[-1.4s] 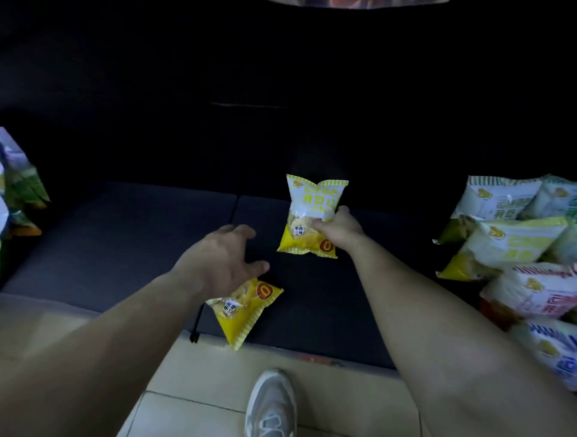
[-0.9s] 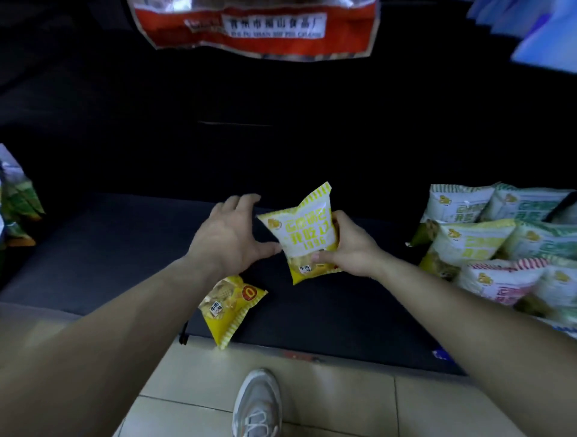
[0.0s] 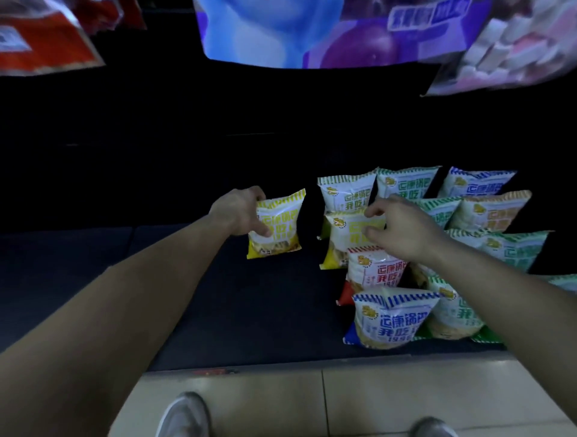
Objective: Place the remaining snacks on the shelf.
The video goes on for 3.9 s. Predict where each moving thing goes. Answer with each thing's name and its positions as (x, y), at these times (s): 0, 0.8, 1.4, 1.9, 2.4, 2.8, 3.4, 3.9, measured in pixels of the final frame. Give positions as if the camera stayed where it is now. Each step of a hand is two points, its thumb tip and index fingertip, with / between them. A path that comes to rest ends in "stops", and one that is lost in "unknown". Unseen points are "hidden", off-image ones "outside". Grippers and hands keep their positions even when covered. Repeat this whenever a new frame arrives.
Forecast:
yellow and white snack bag: (277, 225) (288, 205) stops
yellow and white snack bag: (100, 336) (100, 336) (100, 336) (94, 329) (82, 331) (191, 310) (296, 251) (299, 247)
left hand: (273, 235)/(263, 197) (272, 216)/(257, 176) (17, 360)/(12, 318) (7, 349)/(0, 316) (49, 361)/(64, 295) (192, 314)/(188, 255) (290, 258)/(284, 218) (288, 247)/(286, 213)
right hand: (363, 227)/(367, 211) (342, 219)/(347, 199) (148, 312)/(161, 277) (92, 351)/(136, 310) (114, 379)/(140, 302) (260, 309)/(278, 247) (391, 251)/(399, 215) (391, 252)/(398, 219)

